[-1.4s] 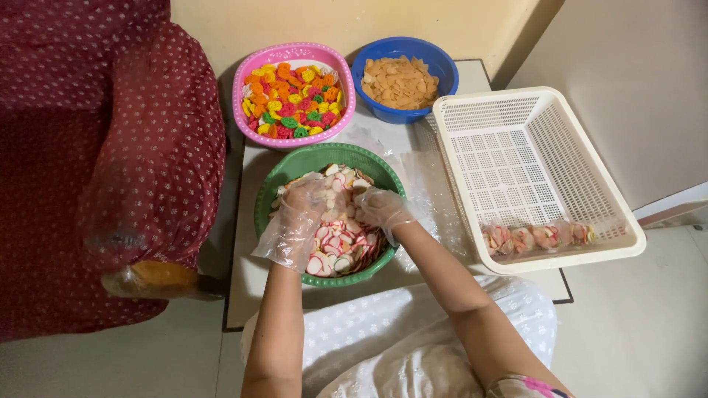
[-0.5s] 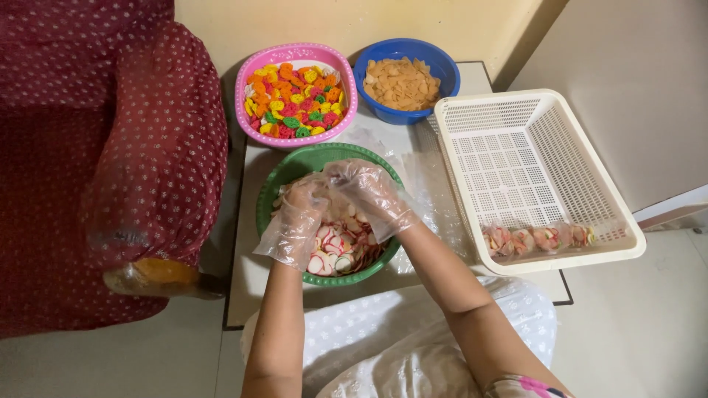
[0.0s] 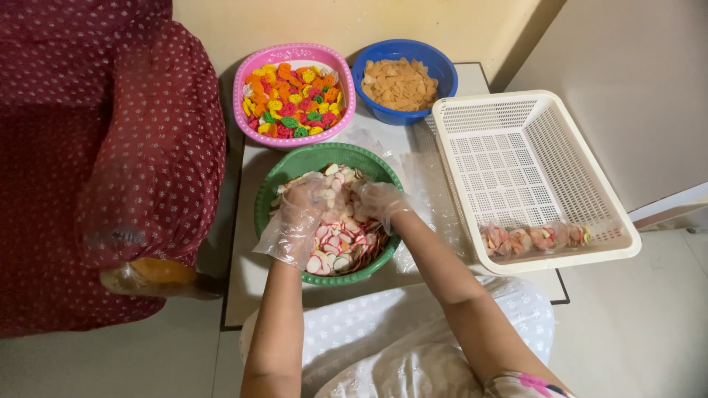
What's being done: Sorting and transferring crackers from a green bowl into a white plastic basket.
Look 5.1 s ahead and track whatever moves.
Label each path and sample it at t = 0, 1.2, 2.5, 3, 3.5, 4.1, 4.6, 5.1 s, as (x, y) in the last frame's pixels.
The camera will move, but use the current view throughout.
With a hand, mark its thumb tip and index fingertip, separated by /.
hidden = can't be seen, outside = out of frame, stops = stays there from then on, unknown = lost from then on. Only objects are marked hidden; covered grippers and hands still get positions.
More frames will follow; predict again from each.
right hand: (353, 205)/(355, 197) (359, 188)/(360, 186) (351, 212)/(355, 206) (349, 194)/(351, 186) (332, 176)/(329, 169) (363, 201)/(365, 193) (361, 206)/(362, 208) (333, 172)/(326, 164)

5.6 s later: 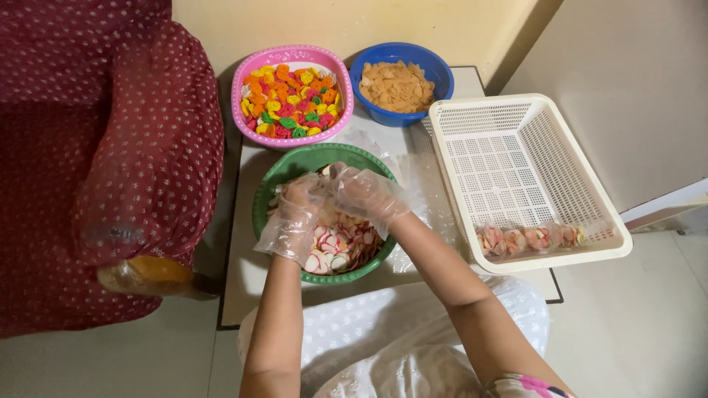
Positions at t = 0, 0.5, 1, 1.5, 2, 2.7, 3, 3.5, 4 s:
clear plastic bag of crackers: (327, 202) (338, 192) (319, 187) (282, 182) (267, 184) (290, 188) (292, 190) (297, 190) (304, 191)
left hand: (323, 196)/(321, 182) (288, 174)/(287, 179) (293, 183)/(313, 177) (248, 181)/(267, 177) (233, 187)/(253, 181) (256, 185)/(278, 182) (263, 185)/(280, 183) (268, 184)/(282, 183) (278, 185)/(292, 180)
right hand: (332, 182)/(333, 179) (332, 162)/(334, 169) (330, 175)/(326, 163) (361, 209)/(356, 206) (349, 230)/(336, 234) (357, 190)/(355, 191) (353, 203)/(348, 199) (347, 218)/(346, 214) (351, 199)/(349, 197)

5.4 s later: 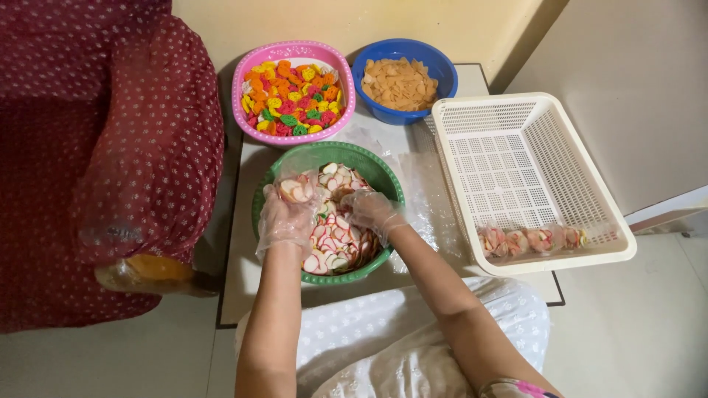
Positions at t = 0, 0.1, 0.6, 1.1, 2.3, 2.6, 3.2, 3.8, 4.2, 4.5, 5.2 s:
clear plastic bag of crackers: (297, 186) (297, 184) (308, 188) (312, 189) (295, 187) (296, 187) (306, 190) (300, 188) (295, 187) (296, 189) (301, 190)
left hand: (280, 187)/(283, 183) (314, 198)/(288, 188) (281, 187)/(292, 180) (289, 178)/(300, 181) (265, 185)/(283, 182) (265, 190)/(282, 185) (283, 186)/(288, 183) (282, 183)/(288, 179) (270, 178)/(284, 175) (265, 181)/(282, 176) (273, 180)/(284, 178)
right hand: (345, 214)/(344, 205) (347, 207)/(351, 202) (353, 188)/(353, 185) (319, 167)/(319, 154) (357, 198)/(362, 191) (348, 204)/(351, 198) (338, 158)/(342, 151) (346, 165)/(341, 162) (351, 205)/(347, 201) (349, 207)/(355, 203) (360, 207)/(369, 204)

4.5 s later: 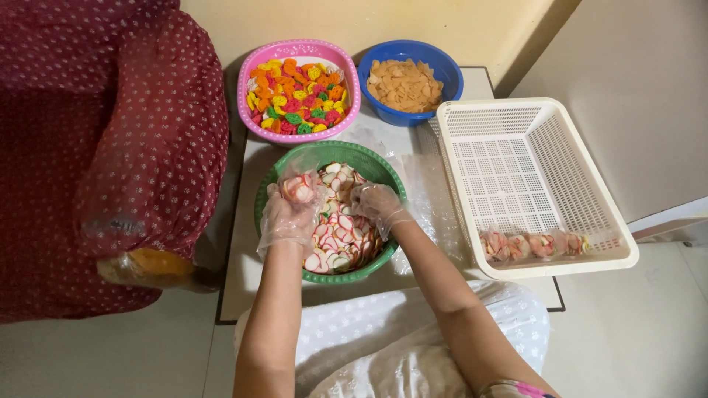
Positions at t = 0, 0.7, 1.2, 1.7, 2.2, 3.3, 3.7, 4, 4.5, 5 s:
clear plastic bag of crackers: (300, 186) (305, 187) (316, 191) (315, 193) (316, 193) (301, 187) (300, 187) (300, 187) (303, 186) (313, 192)
left hand: (270, 177)/(287, 173) (278, 176)/(288, 175) (289, 183)/(304, 176) (294, 180)/(303, 178) (297, 182)/(305, 176) (275, 183)/(286, 180) (270, 183)/(287, 180) (269, 183)/(287, 181) (269, 182)/(287, 183) (284, 186)/(299, 180)
right hand: (352, 206)/(358, 202) (362, 207)/(371, 204) (345, 168)/(339, 159) (331, 171)/(329, 163) (332, 169)/(331, 165) (354, 199)/(351, 200) (351, 203)/(358, 201) (347, 214)/(351, 206) (350, 201)/(354, 204) (355, 162)/(354, 155)

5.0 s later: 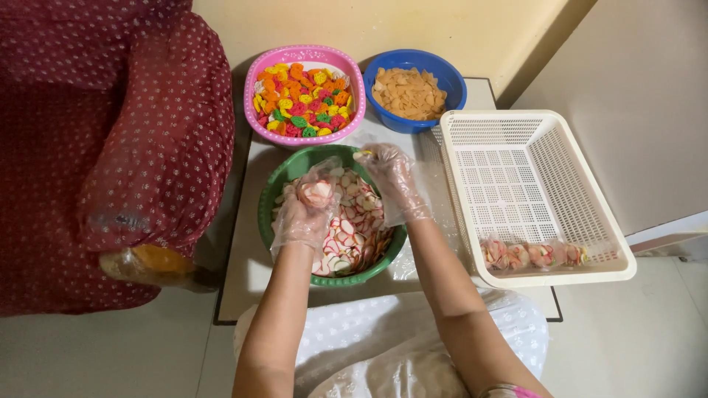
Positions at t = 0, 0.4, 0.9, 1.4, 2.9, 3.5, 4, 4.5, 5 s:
clear plastic bag of crackers: (316, 190) (320, 189) (331, 191) (377, 204) (581, 223) (564, 228) (560, 228) (564, 237) (564, 237)
left hand: (287, 184)/(302, 179) (297, 185)/(309, 179) (317, 186)/(326, 179) (344, 171)/(355, 165) (576, 188)/(570, 195) (526, 210)/(531, 213) (556, 213)/(557, 208) (534, 208)/(533, 204) (456, 179)/(457, 169)
right hand: (359, 162)/(358, 154) (333, 169)/(327, 155) (355, 177)/(355, 182) (386, 194)/(386, 183) (597, 212)/(599, 213) (579, 221)/(573, 234) (563, 227)/(560, 223) (577, 214)/(575, 211) (486, 188)/(486, 180)

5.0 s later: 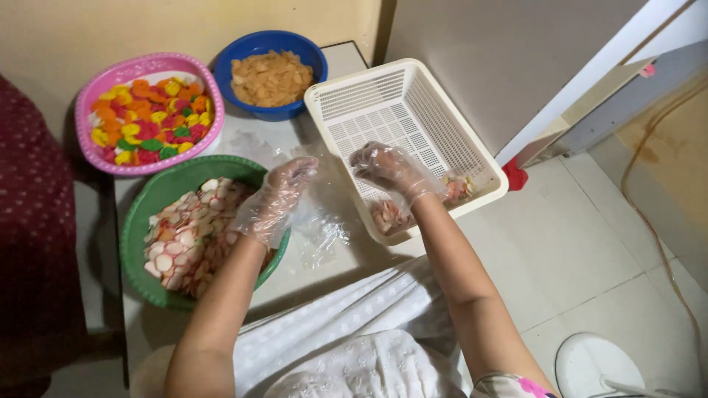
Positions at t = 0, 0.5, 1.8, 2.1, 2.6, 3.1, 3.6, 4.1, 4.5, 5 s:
empty clear plastic bag: hidden (316, 180) (276, 157) (236, 193) (202, 208) (205, 207) (204, 211) (223, 206) (229, 206) (224, 200)
left hand: (317, 172)/(315, 161) (217, 204)/(214, 200) (220, 221)/(225, 208) (191, 210)/(199, 192) (182, 210)/(171, 211) (173, 208)/(173, 216) (181, 204)/(176, 220) (207, 212)/(173, 198) (240, 217)/(215, 206) (219, 211)/(214, 210)
right hand: (352, 172)/(353, 163) (307, 189)/(311, 178) (288, 155)/(291, 157) (263, 187)/(265, 185) (249, 205)/(253, 196) (247, 197)/(242, 183) (236, 213)/(234, 194) (253, 190)/(260, 196) (241, 205)/(254, 203) (238, 216)/(251, 214)

